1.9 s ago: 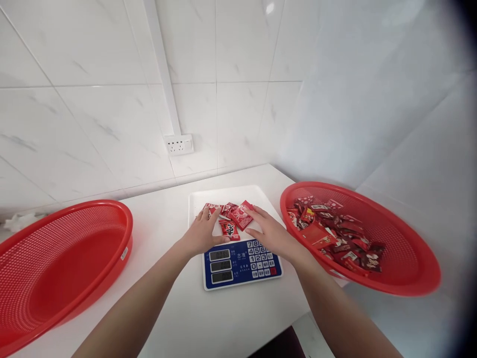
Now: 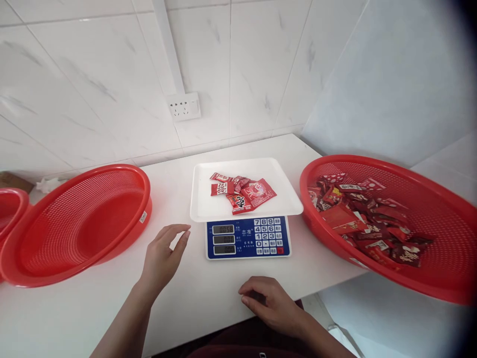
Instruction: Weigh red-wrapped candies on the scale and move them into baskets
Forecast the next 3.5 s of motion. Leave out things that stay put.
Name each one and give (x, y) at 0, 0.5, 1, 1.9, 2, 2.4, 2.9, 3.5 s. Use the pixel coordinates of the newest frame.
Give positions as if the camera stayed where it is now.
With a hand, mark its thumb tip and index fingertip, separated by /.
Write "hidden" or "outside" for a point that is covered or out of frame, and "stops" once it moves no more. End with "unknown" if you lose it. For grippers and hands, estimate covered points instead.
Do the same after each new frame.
red candy packet with black character: (240, 203) (240, 203) (240, 203) (240, 203) (240, 203) (245, 204) (220, 192) (63, 232)
red candy packet with white end: (221, 188) (227, 189) (227, 189) (108, 182) (107, 192) (101, 237) stops
left hand: (187, 233)/(189, 228) (219, 186)/(233, 176) (221, 193)/(235, 173) (126, 178)/(122, 175) unknown
right hand: (243, 297)/(239, 299) (244, 292)/(239, 292) (245, 289)/(240, 290) (246, 290)/(240, 289) stops

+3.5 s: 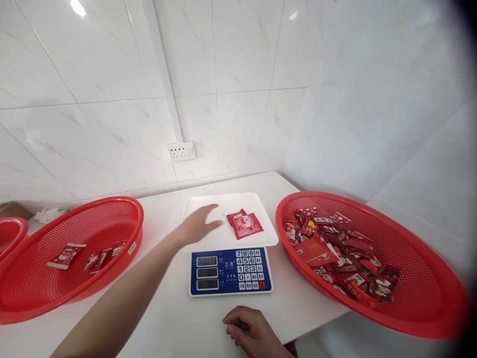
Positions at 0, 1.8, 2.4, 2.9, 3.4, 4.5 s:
red and yellow candy packet: hidden hidden (331, 220) (314, 223) (205, 215) (205, 215)
left hand: (219, 220)/(214, 205) (166, 248)/(168, 240) (169, 246)/(170, 241) stops

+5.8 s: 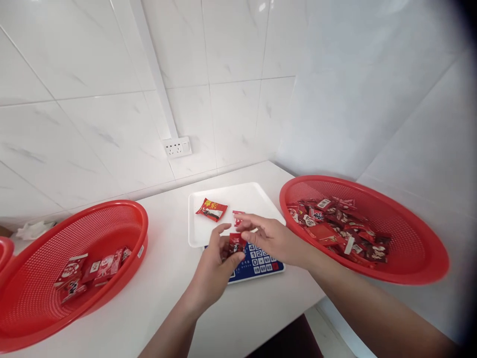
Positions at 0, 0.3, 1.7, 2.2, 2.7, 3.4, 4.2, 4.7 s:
small red and black candy: (236, 244) (236, 244) (228, 225) stops
maroon candy packet with white lettering: hidden hidden hidden (348, 196) (334, 191) (237, 301) (202, 223) (202, 223)
bunch of red candy packets: hidden hidden hidden hidden hidden (267, 332) (281, 325) (252, 325)
right hand: (242, 233)/(233, 218) (240, 228)/(239, 231) (340, 217)/(336, 203) (345, 195)/(340, 196) (337, 189)/(334, 191) (251, 305)/(244, 297) (266, 288)/(261, 289) (249, 305)/(235, 282)

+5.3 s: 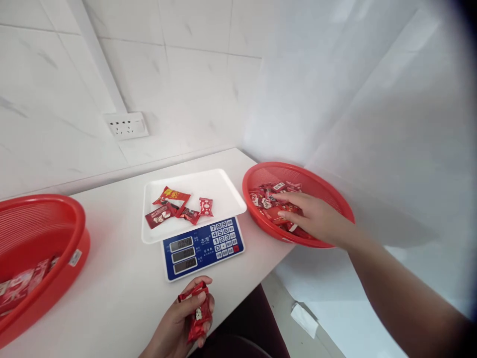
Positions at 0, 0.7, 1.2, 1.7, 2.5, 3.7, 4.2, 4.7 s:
bunch of red candy packets: (197, 310) (199, 302) (196, 296) (197, 296) (198, 296) (197, 319) (173, 313) (183, 317)
red and white candy with round logo: hidden hidden hidden hidden (274, 181) (193, 201) stops
left hand: (207, 288)/(209, 281) (207, 284)/(209, 277) (203, 282)/(204, 271) unknown
right hand: (281, 211)/(271, 197) (286, 194)/(282, 186) (264, 212)/(255, 204) (253, 206)/(249, 193) (267, 183)/(269, 182) (231, 292)/(227, 289) unknown

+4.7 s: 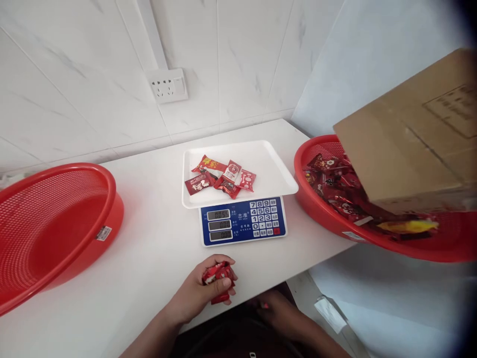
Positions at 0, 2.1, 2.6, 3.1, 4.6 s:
bunch of red candy packets: (219, 281) (236, 263) (229, 271) (222, 278) (251, 268)
left hand: (232, 279)/(232, 266) (252, 257)/(243, 242) unknown
right hand: (257, 312)/(249, 307) (380, 184)/(362, 168) (333, 179)/(321, 175) (314, 162)/(311, 170) (243, 279)/(234, 241)

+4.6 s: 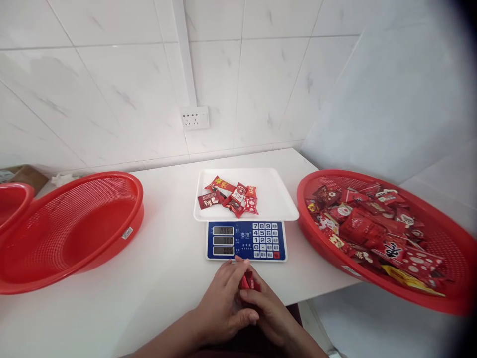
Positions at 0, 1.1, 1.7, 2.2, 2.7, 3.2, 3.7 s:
red and yellow candy packet: (221, 187) (221, 187) (221, 187) (225, 190) (174, 172) (166, 199) hidden
maroon candy packet with white lettering: (209, 200) (209, 200) (202, 189) (150, 211) (150, 211) (150, 211) hidden
red and white candy with round logo: (239, 194) (239, 194) (239, 194) (239, 194) (239, 194) (242, 190) (171, 173)
red plastic basket: (71, 231) (104, 209) (122, 202) stops
left hand: (255, 319)/(247, 263) (169, 208)/(163, 198) (200, 191)/(202, 185) (213, 197)/(232, 181) (175, 181)/(179, 162) (243, 194)/(246, 186) (192, 177)/(193, 165)
right hand: (239, 292)/(235, 257) (246, 316)/(229, 287) (247, 312)/(229, 283) (248, 314)/(229, 283) (250, 314)/(230, 285) (254, 310)/(233, 278) (251, 313)/(230, 282)

